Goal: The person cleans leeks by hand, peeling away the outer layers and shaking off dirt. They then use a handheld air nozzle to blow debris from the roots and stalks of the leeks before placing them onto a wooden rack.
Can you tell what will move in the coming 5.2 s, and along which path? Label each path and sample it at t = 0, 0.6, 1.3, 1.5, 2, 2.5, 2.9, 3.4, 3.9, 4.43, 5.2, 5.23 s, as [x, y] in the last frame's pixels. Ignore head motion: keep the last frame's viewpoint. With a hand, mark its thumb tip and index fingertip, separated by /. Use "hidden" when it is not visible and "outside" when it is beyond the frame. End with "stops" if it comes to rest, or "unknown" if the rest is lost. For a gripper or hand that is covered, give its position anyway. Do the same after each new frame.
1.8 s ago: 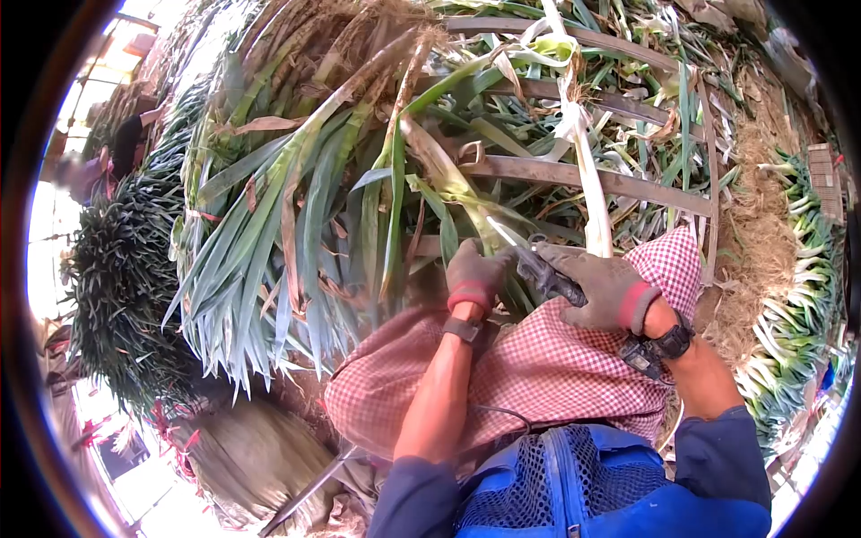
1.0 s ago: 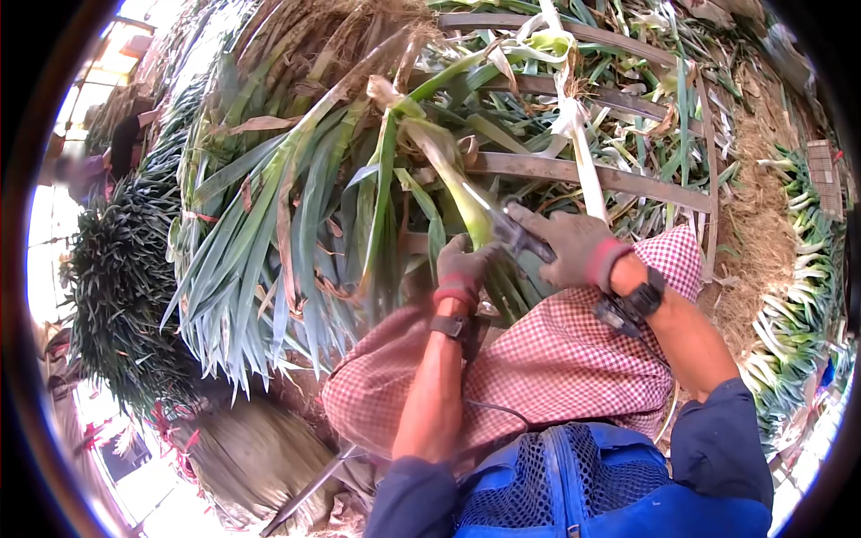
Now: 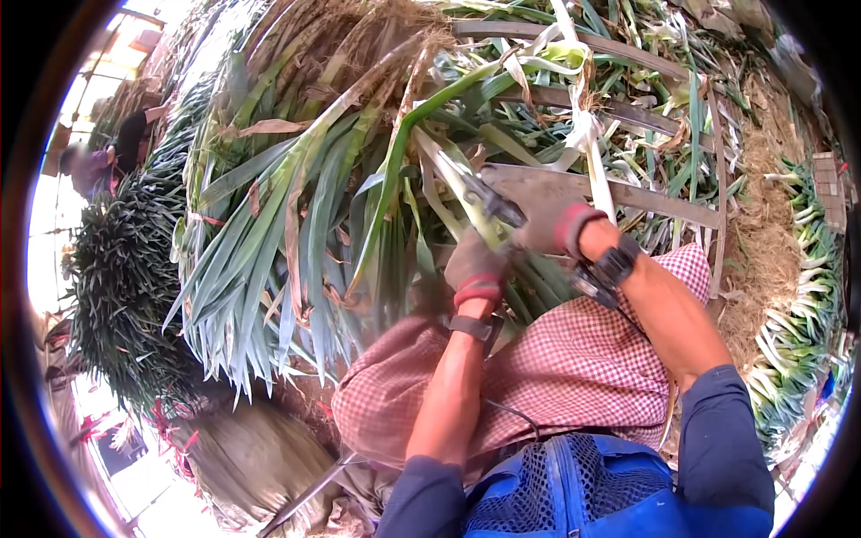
black air nozzle with metal tip: [491, 200] [526, 200] [595, 232] [621, 245] [662, 239] [548, 261] [498, 243] [437, 206] [441, 136] [457, 185] [476, 252] [476, 259]
thick leek: [460, 188] [520, 225] [510, 185] [534, 105] [566, 61] [572, 168] stops
leek with long white stalk: hidden hidden hidden hidden hidden hidden hidden [397, 169] [399, 151] [407, 148] stops
left hand: [509, 236]/[483, 236] [544, 298]/[521, 289] [531, 277]/[520, 262] [550, 223]/[538, 193] [556, 135]/[538, 125] [428, 187]/[413, 182] [485, 228]/[478, 220] [384, 217]/[380, 210] [394, 211]/[377, 200] [410, 215]/[392, 212] [418, 226]/[410, 217] [417, 225]/[411, 216]
right hand: [514, 225]/[492, 180] [542, 237]/[530, 182] [599, 277]/[599, 201] [621, 297]/[618, 208] [644, 286]/[672, 203] [557, 303]/[550, 221] [510, 286]/[502, 207] [450, 236]/[445, 173] [447, 168]/[448, 113] [462, 224]/[463, 155] [485, 296]/[478, 222] [487, 303]/[480, 232]

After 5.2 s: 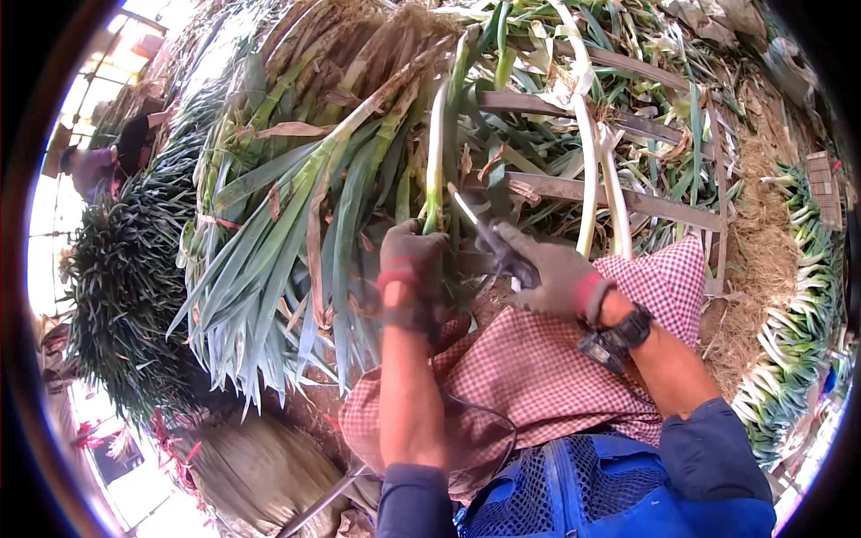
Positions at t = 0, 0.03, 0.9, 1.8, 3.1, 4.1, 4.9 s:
black air nozzle with metal tip: [506, 256] [506, 263] [473, 175] [559, 273] [554, 269] [546, 266] [539, 234]
leek with long white stalk: [435, 159] [434, 160] [429, 174] [467, 163] [467, 153] [471, 156] [539, 200]
thin leek: hidden hidden [406, 195] [448, 211] [478, 193] [483, 208] [483, 208]
left hand: [445, 232]/[435, 223] [444, 231]/[436, 222] [413, 218]/[410, 226] [449, 227]/[447, 230] [488, 230]/[450, 202] [489, 223]/[464, 214] [563, 298]/[542, 292]
right hand: [515, 298]/[506, 227] [518, 305]/[508, 237] [482, 202]/[476, 145] [571, 311]/[562, 236] [567, 314]/[550, 237] [556, 300]/[546, 228] [555, 268]/[543, 200]

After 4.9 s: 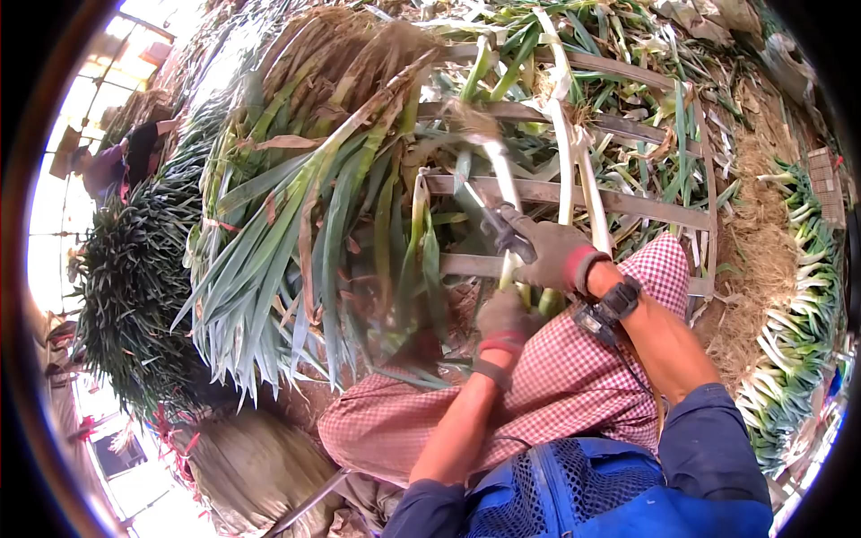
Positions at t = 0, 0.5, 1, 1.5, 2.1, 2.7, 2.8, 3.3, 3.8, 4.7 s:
black air nozzle with metal tip: [509, 234] [513, 237] [505, 250] [508, 232] [453, 255] [453, 152] [450, 138] [460, 130] [491, 245] [468, 252]
leek with long white stalk: [510, 202] [582, 176] stops
thin leek: [420, 213] [420, 213] [436, 180] hidden hidden hidden hidden hidden hidden hidden
long slender leek: [352, 124] [352, 124] [352, 124] [352, 124] [418, 150] [424, 138] [425, 136] [428, 131] [432, 141] [425, 146]
left hand: [539, 298]/[519, 293] [449, 235]/[393, 212] [441, 224]/[439, 213] [315, 141]/[287, 125] [400, 237]/[377, 237] [400, 228]/[398, 197] [405, 227]/[401, 196] [416, 225]/[404, 213] [422, 225]/[415, 219] [408, 222]/[404, 223]
right hand: [524, 266]/[513, 202] [520, 278]/[516, 207] [509, 283]/[504, 217] [507, 269]/[507, 202] [459, 297]/[453, 225] [463, 183]/[461, 134] [459, 164]/[457, 117] [465, 160]/[463, 115] [506, 287]/[490, 216] [483, 295]/[471, 234]

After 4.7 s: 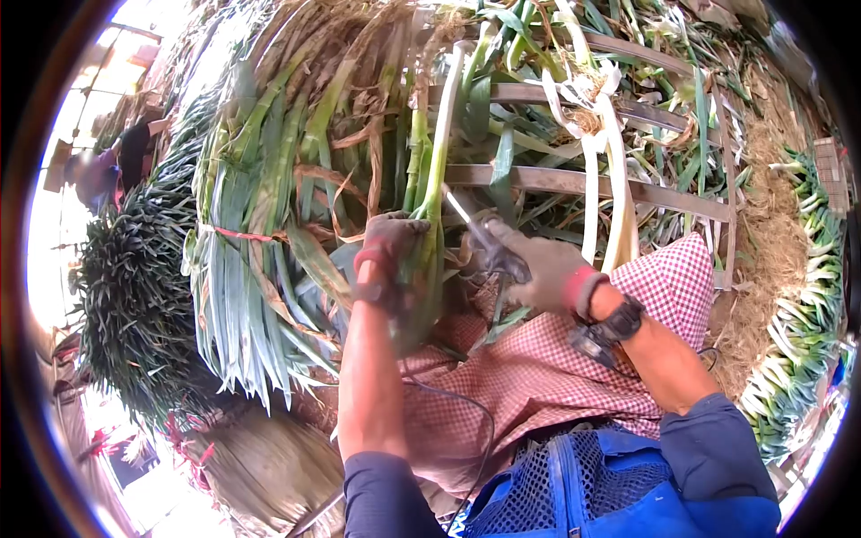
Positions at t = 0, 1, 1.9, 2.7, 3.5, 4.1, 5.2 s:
black air nozzle with metal tip: [495, 252] [494, 191] [553, 218] [516, 245] [476, 121] [513, 247] [531, 234]
long slender leek: [443, 134] [452, 131] [517, 142] [517, 142] [517, 142] [517, 142] [527, 168]
leek with pale green stalk: [418, 137] [418, 137] [418, 137] [452, 140] [445, 143] [433, 146] [567, 168]
left hand: [425, 218]/[419, 218] [438, 221]/[434, 219] [317, 80]/[307, 81] [467, 206]/[447, 200] [470, 207]/[453, 206] [463, 214]/[450, 206] [549, 301]/[533, 292]
right hand: [513, 299]/[497, 231] [512, 225]/[496, 163] [549, 263]/[549, 181] [529, 283]/[516, 211] [489, 150]/[486, 102] [532, 279]/[509, 217] [544, 282]/[534, 206]

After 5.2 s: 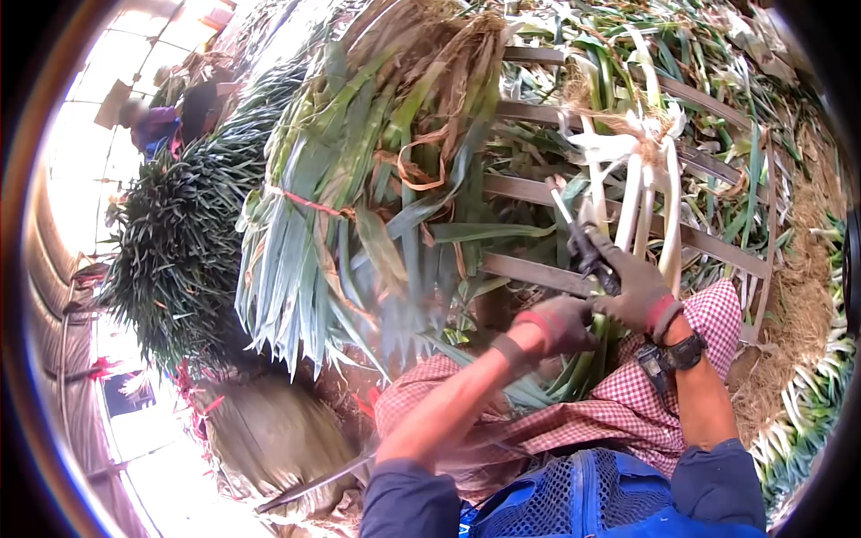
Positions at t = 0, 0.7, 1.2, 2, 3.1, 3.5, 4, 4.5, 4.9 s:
black air nozzle with metal tip: [589, 256] [554, 284] [563, 289] [578, 276] [564, 221] [560, 172] [542, 101] [580, 152] [622, 188]
leek with pale green stalk: [630, 202] [598, 197] [598, 197] [598, 197] [598, 197] [598, 197] [598, 197] [598, 197] hidden
leek with curved stalk: hidden hidden hidden [512, 105] [538, 116] [527, 113] [523, 93] [545, 115] [600, 173]
long blue-green leek leaf: [437, 199] [437, 199] [446, 194] [478, 166] stops
left hand: [593, 322]/[579, 311] [418, 242]/[383, 214] [403, 236]/[387, 225] [423, 268]/[412, 278] [533, 215]/[530, 211] [532, 187]/[511, 173] [543, 184]/[516, 170] [567, 218]/[547, 207] [595, 283]/[573, 269]
right hand: [593, 301]/[595, 231] [567, 322]/[560, 254] [574, 329]/[567, 257] [584, 318]/[582, 247] [579, 256]/[572, 200] [574, 199]/[565, 150] [553, 120]/[548, 82] [595, 179]/[584, 135] [628, 219]/[629, 160]

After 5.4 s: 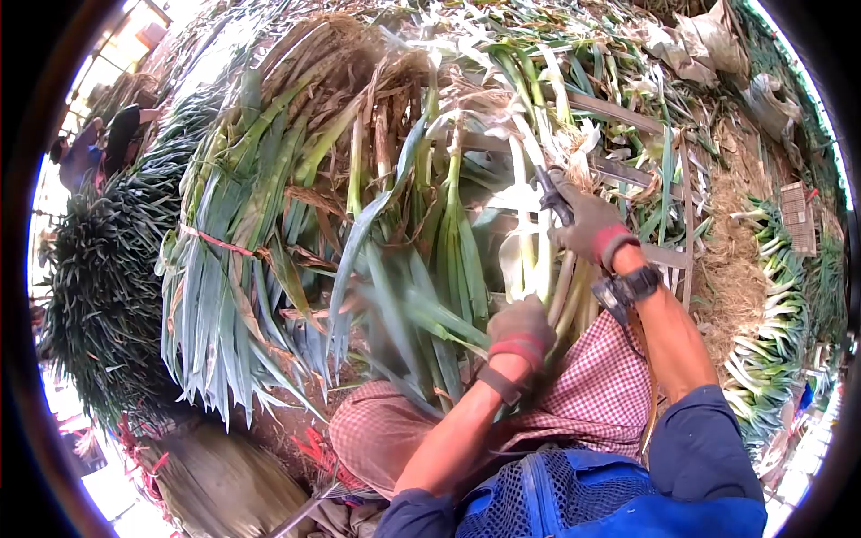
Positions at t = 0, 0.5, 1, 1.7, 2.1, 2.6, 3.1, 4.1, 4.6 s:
black air nozzle with metal tip: [553, 196] [500, 225] [472, 144] [495, 176] [525, 223] [487, 263] [530, 245] [524, 261] [485, 269]
leek with curved stalk: [543, 215] [509, 181] stops
slim leek: [455, 168] [455, 168] [445, 150] [476, 200] [531, 199] [491, 183] stops
long blue-green leek leaf: [371, 211] [371, 211] [371, 211] [371, 211] [371, 211] [399, 177] [503, 94] hidden hidden
left hand: [546, 321]/[531, 310] [513, 280]/[497, 280] [470, 206]/[441, 188] [490, 274]/[473, 248] [522, 329]/[512, 308] [378, 205]/[365, 211] [390, 34]/[384, 49] [389, 46]/[364, 47] [377, 227]/[363, 207]
right hand: [554, 229]/[557, 177] [514, 263]/[500, 207] [491, 166]/[479, 128] [507, 205]/[498, 156] [524, 262]/[524, 199] [497, 305]/[486, 238] [524, 284]/[530, 218] [522, 297]/[526, 234] [495, 300]/[482, 239]

